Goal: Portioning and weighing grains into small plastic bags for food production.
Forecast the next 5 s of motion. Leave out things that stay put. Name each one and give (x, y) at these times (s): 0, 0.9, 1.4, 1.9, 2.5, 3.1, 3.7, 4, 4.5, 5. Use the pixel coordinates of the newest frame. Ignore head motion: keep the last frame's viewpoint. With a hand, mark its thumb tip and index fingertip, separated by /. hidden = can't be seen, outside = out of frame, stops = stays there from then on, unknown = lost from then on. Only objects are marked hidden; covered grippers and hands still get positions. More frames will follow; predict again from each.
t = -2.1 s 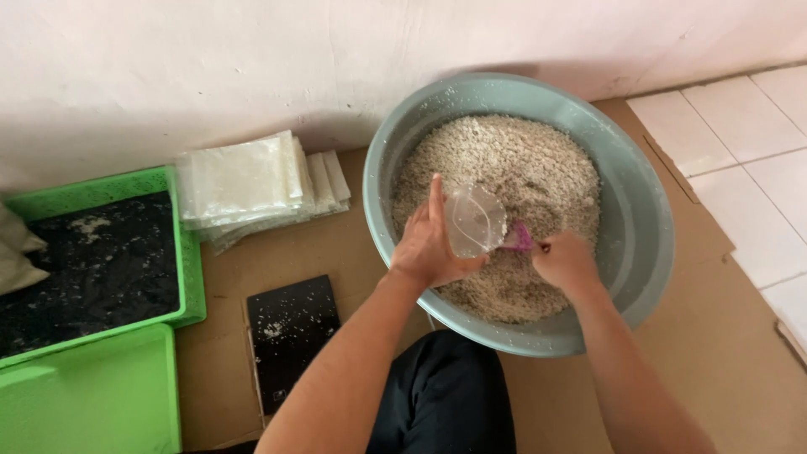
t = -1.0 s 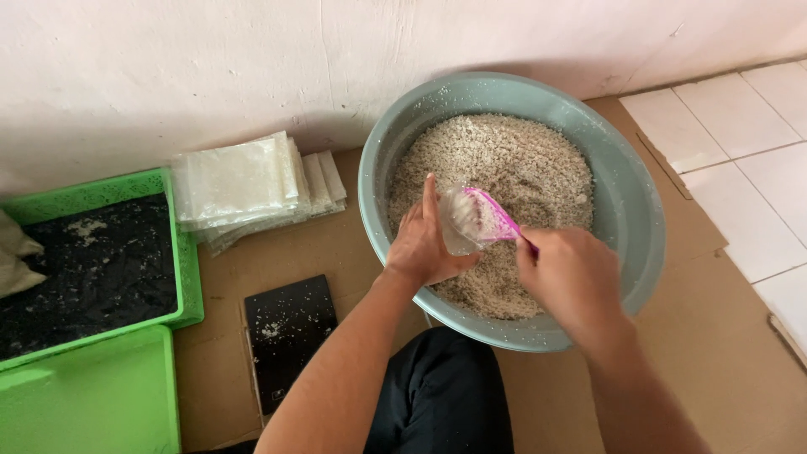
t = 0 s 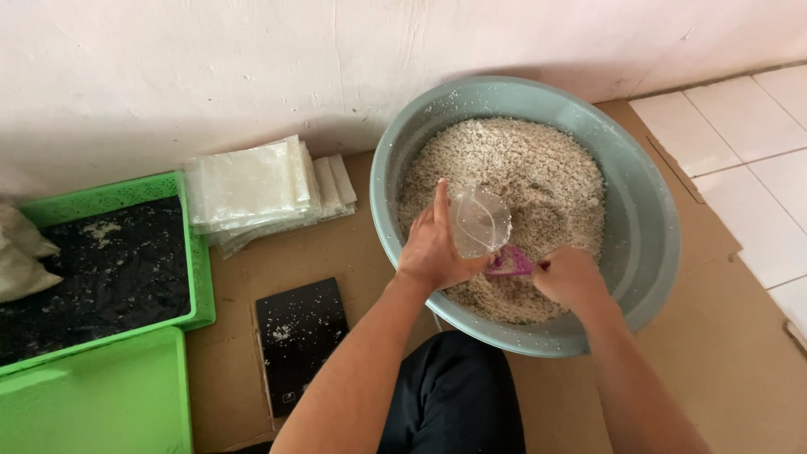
pink plastic scoop: (512, 264) (536, 250) (568, 237) (515, 220) (591, 227) (550, 236) (545, 207) (503, 217) (551, 261) (536, 248)
right hand: (537, 272)/(550, 295) (559, 271)/(557, 266) (602, 261)/(595, 259) (542, 244)/(544, 254) (624, 245)/(629, 246) (566, 250)/(566, 247) (577, 239)/(569, 222) (544, 245)/(536, 249) (573, 271)/(578, 283) (560, 262)/(562, 266)

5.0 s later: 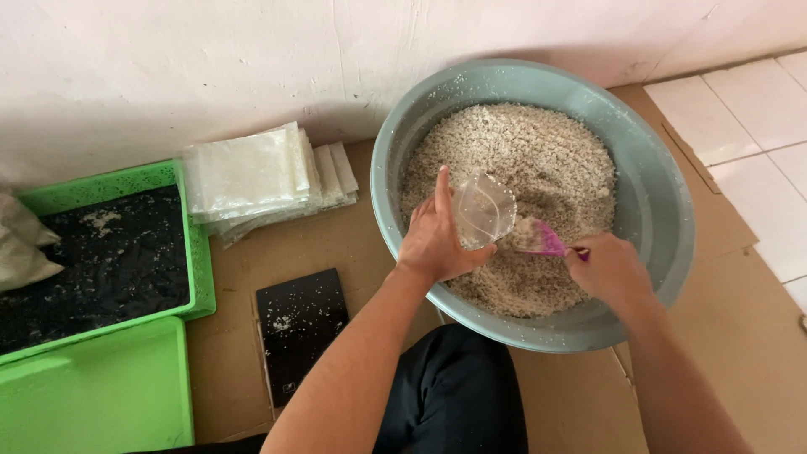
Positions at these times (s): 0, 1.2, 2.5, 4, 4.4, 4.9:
pink plastic scoop: (543, 240) (563, 234) (572, 208) (550, 272) (533, 277) (533, 277)
small clear plastic bag: (483, 211) (480, 212) (480, 212) (486, 224) (484, 222) (444, 197)
left hand: (493, 253)/(442, 171) (494, 252)/(437, 166) (495, 252)/(436, 168) (462, 210)/(458, 191) (454, 198)/(459, 196) (392, 174)/(397, 166)
right hand: (568, 254)/(570, 258) (598, 257)/(596, 281) (614, 242)/(606, 229) (575, 281)/(588, 271) (511, 255)/(512, 250) (489, 204)/(497, 213)

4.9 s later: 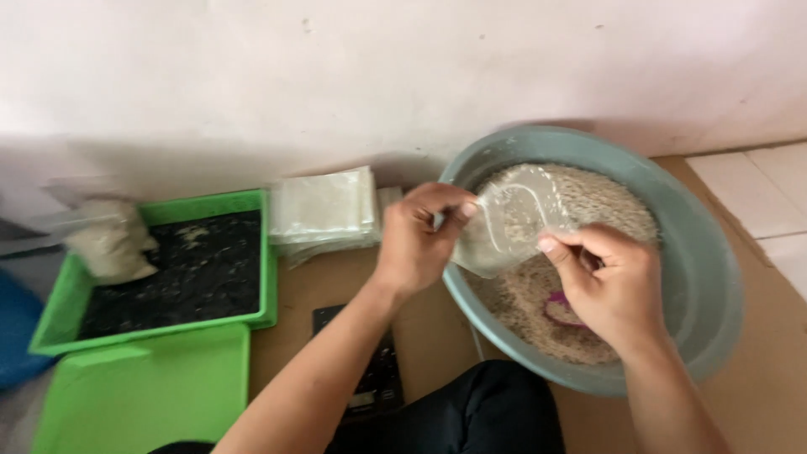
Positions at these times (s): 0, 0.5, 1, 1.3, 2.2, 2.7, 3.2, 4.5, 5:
pink plastic scoop: (567, 311) (567, 311) (567, 311) (567, 311) (567, 311) (567, 311) (585, 315) (601, 285) (438, 294)
small clear plastic bag: (511, 223) (343, 305) (338, 340) (339, 343) (353, 344) stops
left hand: (468, 203)/(473, 197) (294, 299)/(293, 289) (308, 348)/(313, 341) (307, 342)/(314, 337) (315, 358)/(317, 343) (304, 370)/(287, 366) (302, 397)/(280, 381) (301, 393)/(278, 382) (363, 380)/(285, 331)
right hand: (547, 233)/(554, 240) (366, 297)/(368, 302) (370, 329)/(373, 333) (371, 335)/(373, 337) (386, 350)/(385, 330) (476, 317)/(486, 289) (614, 323)/(619, 331) (640, 315)/(635, 319) (476, 324)/(472, 311)

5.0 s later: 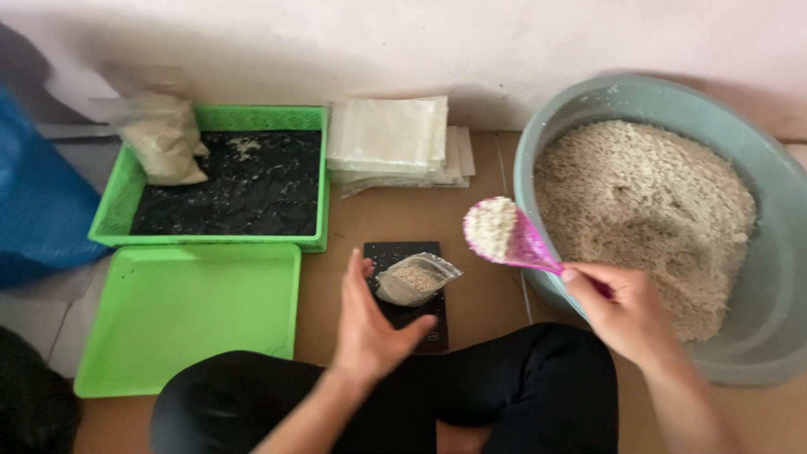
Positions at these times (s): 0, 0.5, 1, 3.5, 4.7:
pink plastic scoop: (520, 242) (467, 245) (459, 254) (723, 246) (480, 249)
left hand: (431, 315)/(355, 254) (462, 279)/(371, 270) (455, 275)/(377, 265) (290, 253)/(271, 252) (382, 302)/(392, 269)
right hand: (567, 279)/(560, 265) (512, 270)/(501, 264) (503, 270)/(494, 261) (737, 260)/(744, 292) (514, 269)/(513, 261)

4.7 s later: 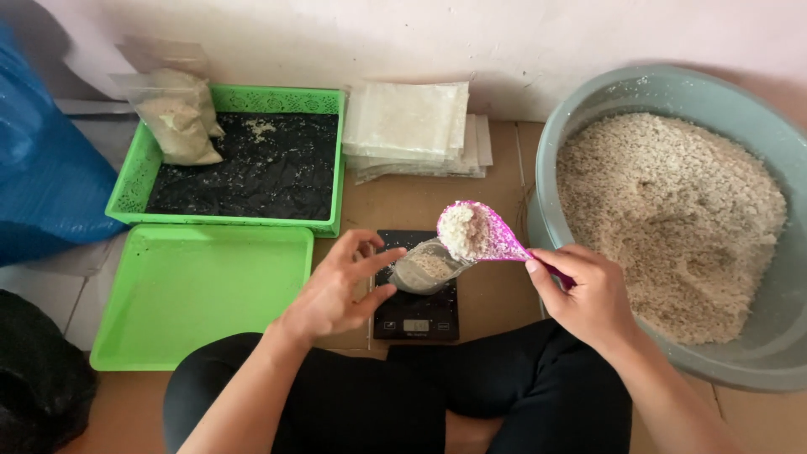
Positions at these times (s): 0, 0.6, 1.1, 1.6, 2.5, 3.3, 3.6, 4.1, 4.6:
pink plastic scoop: (494, 240) (475, 252) (597, 196) (753, 249) (744, 242) (592, 235) (497, 237) (473, 252) (591, 200)
left hand: (392, 289)/(404, 256) (396, 299)/(414, 258) (352, 239)/(339, 205) (311, 214)/(283, 199) (299, 212)/(271, 200) (377, 258)/(369, 230) (396, 274)/(393, 237) (399, 263)/(395, 230) (377, 256)/(372, 219)
right hand: (529, 261)/(528, 253) (517, 270)/(517, 262) (628, 248)/(625, 244) (784, 299)/(781, 292) (765, 263)/(746, 281) (633, 279)/(631, 267) (534, 264)/(536, 255) (516, 273)/(514, 266) (620, 260)/(614, 258)

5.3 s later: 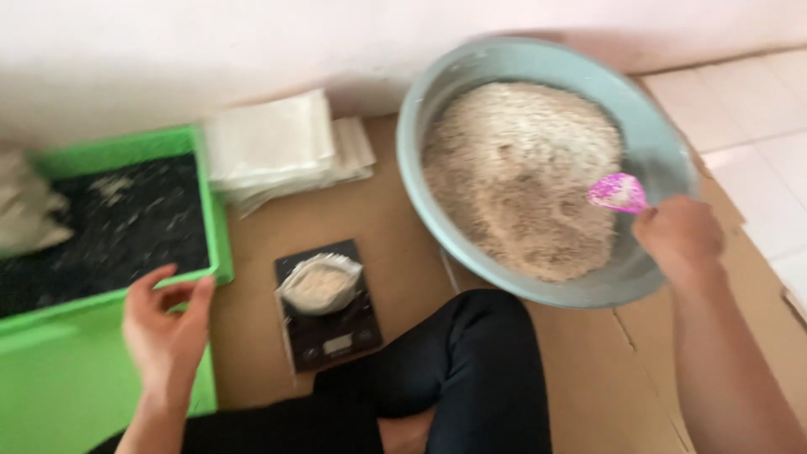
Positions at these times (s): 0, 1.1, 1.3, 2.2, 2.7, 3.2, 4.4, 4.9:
pink plastic scoop: (623, 194) (565, 176) (473, 199) (346, 267) (508, 164) (648, 183) (588, 182) (483, 208)
left hand: (207, 278)/(174, 268) (233, 281)/(216, 270) (261, 292)/(249, 271) (285, 295)/(272, 270) (225, 277)/(186, 259) (216, 271)/(175, 260) (219, 271)/(188, 262) (256, 284)/(247, 272)
right hand: (652, 212)/(662, 225) (600, 205)/(601, 208) (511, 231)/(510, 222) (394, 282)/(390, 271) (525, 221)/(528, 216) (672, 230)/(666, 231) (617, 206)/(612, 211) (523, 238)/(525, 227)

